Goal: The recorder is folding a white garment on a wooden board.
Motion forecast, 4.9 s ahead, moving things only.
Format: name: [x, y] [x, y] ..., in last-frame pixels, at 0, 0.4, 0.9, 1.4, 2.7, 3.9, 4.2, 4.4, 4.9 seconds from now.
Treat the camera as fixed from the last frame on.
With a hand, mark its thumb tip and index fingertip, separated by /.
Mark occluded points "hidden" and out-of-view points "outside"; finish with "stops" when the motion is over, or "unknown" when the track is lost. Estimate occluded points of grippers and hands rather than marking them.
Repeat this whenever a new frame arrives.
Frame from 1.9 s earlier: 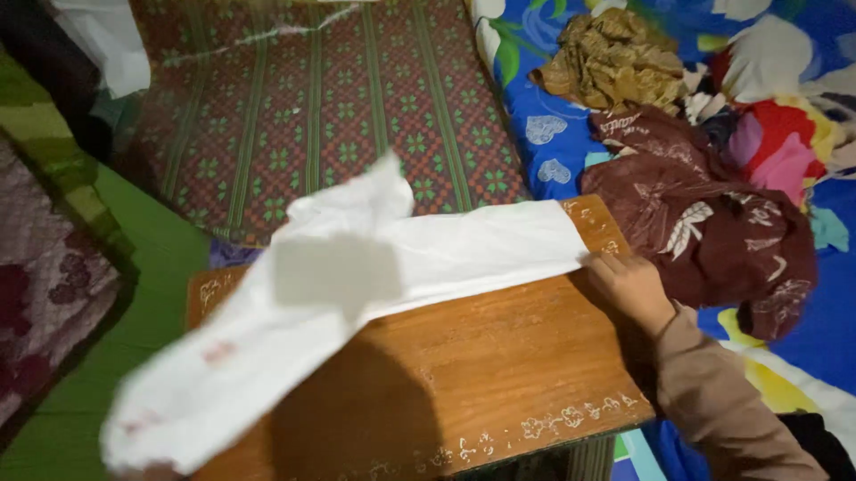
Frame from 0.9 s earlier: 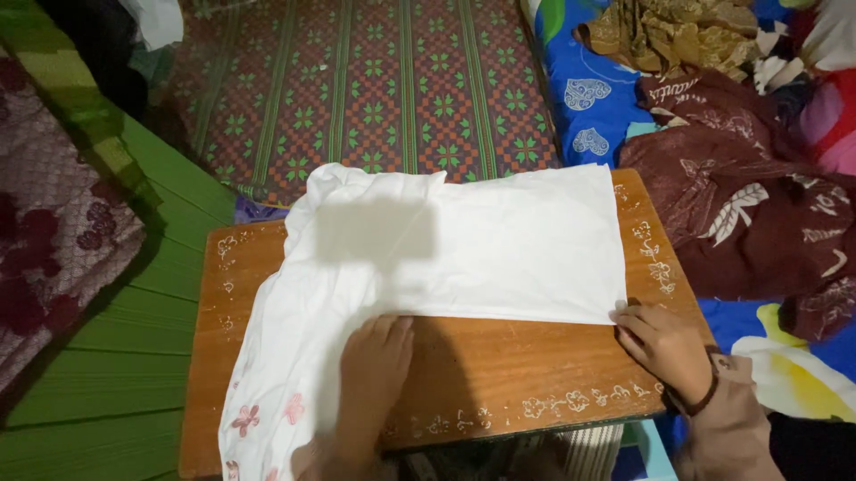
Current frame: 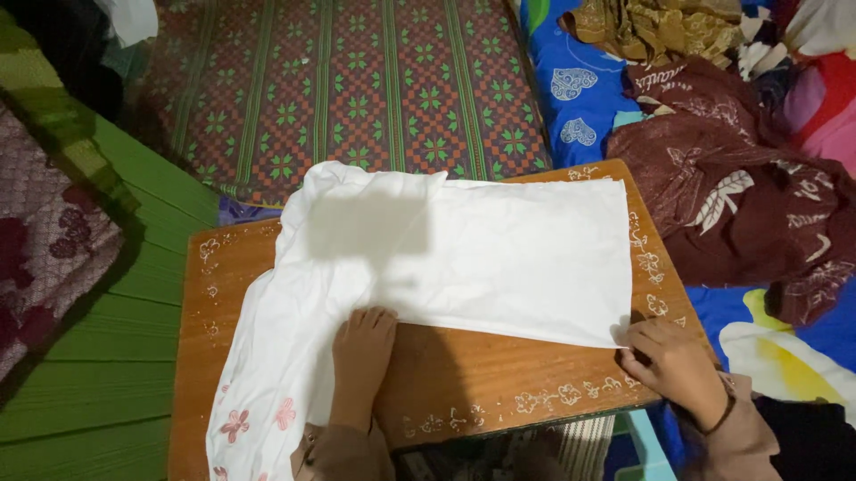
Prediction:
white shirt with pink flowers: [408, 265] [405, 265] [405, 265] [405, 265] [400, 275] [423, 283] [428, 278] stops
left hand: [393, 322]/[391, 312] [436, 333]/[440, 306] [453, 318]/[444, 298] [477, 247]/[465, 217] [262, 386]/[224, 373] [268, 419]/[242, 389] [332, 241]/[325, 244] [345, 231]/[334, 226] [288, 253]/[287, 251]
right hand: [624, 351]/[623, 339] [575, 353]/[566, 328] [554, 335]/[531, 304] [498, 245]/[505, 212] [504, 273]/[506, 240] [527, 281]/[524, 249] [448, 299]/[437, 274] [446, 298]/[438, 264] [446, 299]/[439, 263]

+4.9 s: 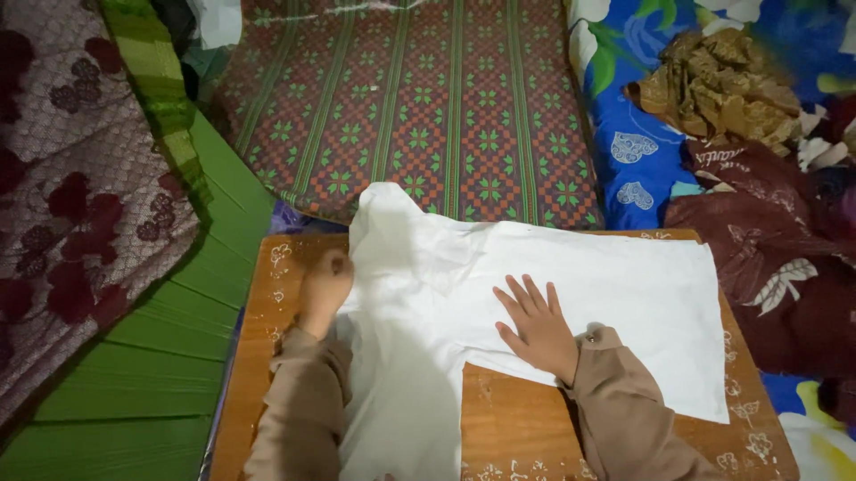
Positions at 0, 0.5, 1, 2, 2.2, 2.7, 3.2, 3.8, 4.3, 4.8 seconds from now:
white shirt with pink flowers: [479, 301] [482, 300] [483, 301] [492, 302] [491, 301] [497, 300] stops
left hand: [349, 257]/[348, 255] [426, 289]/[413, 241] [423, 271]/[410, 253] [379, 242]/[355, 266] [372, 233]/[364, 243] [368, 236]/[363, 244] [377, 246]/[363, 252] [358, 231]/[369, 235] [371, 232]/[370, 247] [379, 237]/[374, 249]
right hand: [501, 325]/[497, 289] [500, 327]/[497, 290] [500, 325]/[497, 289] [505, 326]/[501, 290] [506, 326]/[502, 291] [507, 327]/[502, 291] [491, 332]/[485, 295] [465, 350]/[452, 315] [467, 353]/[454, 319] unknown

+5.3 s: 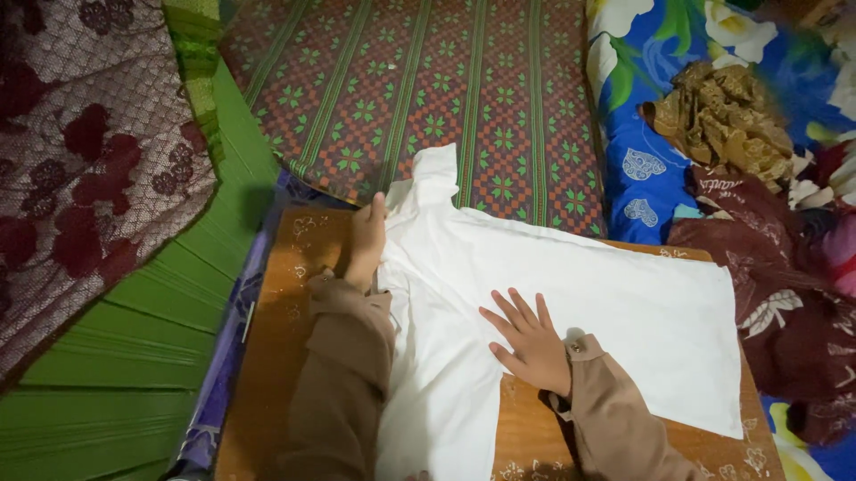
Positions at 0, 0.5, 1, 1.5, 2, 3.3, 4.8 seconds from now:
white shirt with pink flowers: [514, 303] [515, 310] [509, 313] [506, 317] [501, 321] [520, 321] [520, 330]
left hand: [381, 197]/[386, 217] [397, 206]/[399, 218] [399, 215]/[394, 235] [380, 221]/[378, 238] [362, 263]/[361, 268] [394, 238]/[395, 215] [368, 246]/[363, 252]
right hand: [492, 345]/[482, 310] [468, 240]/[466, 220] [447, 173]/[447, 186] [425, 211]/[441, 185] [422, 363]/[415, 315] [483, 263]/[484, 245] [439, 301]/[439, 291]

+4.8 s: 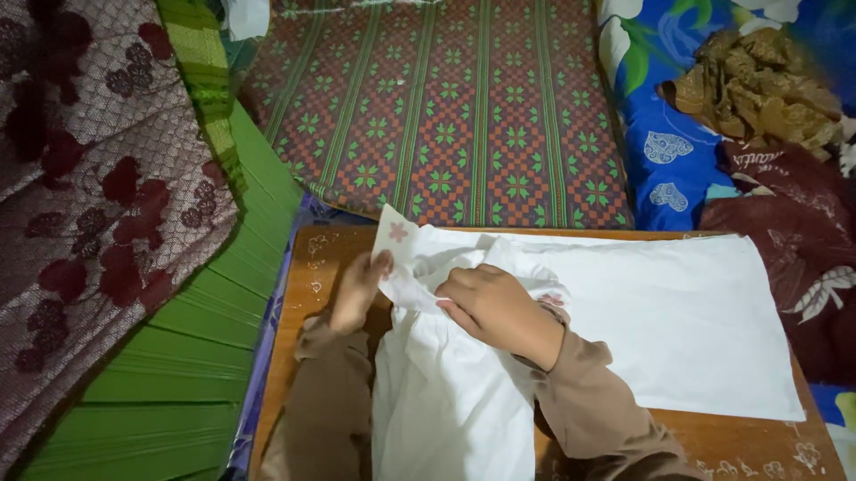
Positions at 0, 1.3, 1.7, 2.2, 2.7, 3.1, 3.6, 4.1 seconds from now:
left hand: [380, 258]/[377, 263] [416, 286]/[424, 273] [441, 280]/[435, 284] [420, 269]/[409, 280] [407, 248]/[408, 251] [405, 236]/[386, 228] [405, 222]/[406, 227] [401, 225]/[405, 219]
right hand: [442, 305]/[442, 296] [532, 202]/[525, 197] [494, 223]/[497, 203] [435, 182]/[443, 192] [409, 209]/[412, 203] [412, 215]/[408, 198] [454, 214]/[445, 187] [510, 227]/[507, 233]

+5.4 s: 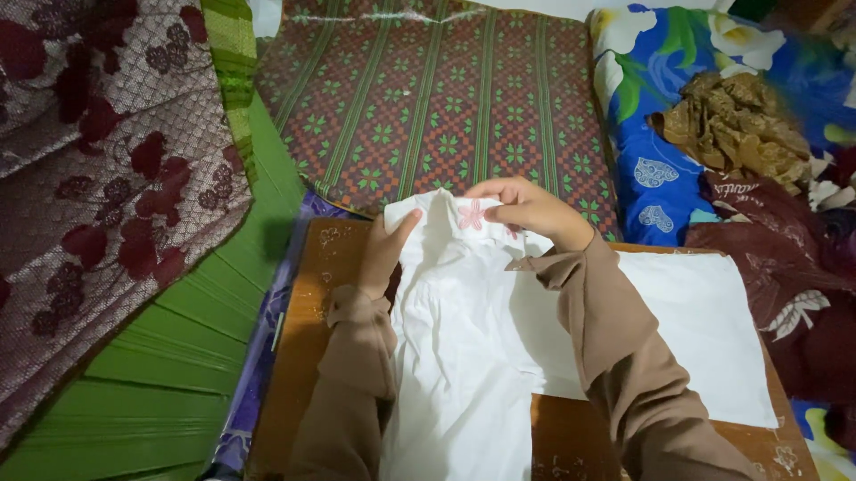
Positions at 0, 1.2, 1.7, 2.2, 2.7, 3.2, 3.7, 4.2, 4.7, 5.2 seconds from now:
white shirt with pink flowers: [531, 327] [526, 326] [526, 321] [528, 321] [525, 318] [511, 312] stops
left hand: [413, 215]/[415, 214] [405, 218]/[417, 211] [420, 275]/[402, 268] [408, 296]/[396, 299] [414, 217]/[401, 213] [361, 238]/[364, 228] [363, 240]/[368, 216] [359, 231]/[348, 210] [363, 224]/[350, 216] [351, 216]/[348, 211]
right hand: [486, 216]/[464, 205] [428, 210]/[403, 179] [422, 203]/[416, 188] [421, 195]/[416, 188] [416, 201]/[403, 184] [408, 254]/[409, 213] [412, 218]/[414, 201] [403, 220]/[414, 217] [401, 204]/[405, 212] [392, 210]/[398, 199]

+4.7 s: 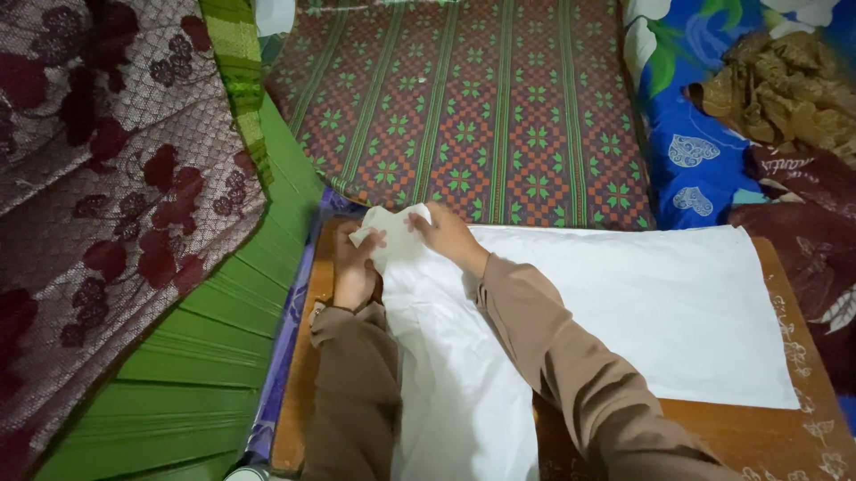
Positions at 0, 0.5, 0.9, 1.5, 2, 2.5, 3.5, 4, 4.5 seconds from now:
white shirt with pink flowers: [531, 318] [528, 314] [521, 307] [498, 316] [500, 313] [500, 313] hidden hidden [512, 328]
left hand: [374, 236]/[361, 228] [363, 228]/[359, 222] [362, 233]/[359, 224] [342, 227]/[343, 227] [433, 270]/[433, 240] [451, 258]/[451, 231] unknown
right hand: [412, 214]/[416, 222] [403, 219]/[409, 208] [420, 312]/[404, 281] [487, 415]/[463, 385] [572, 287]/[584, 255] [595, 287]/[611, 255] [545, 455]/[526, 451] outside/[497, 478] outside

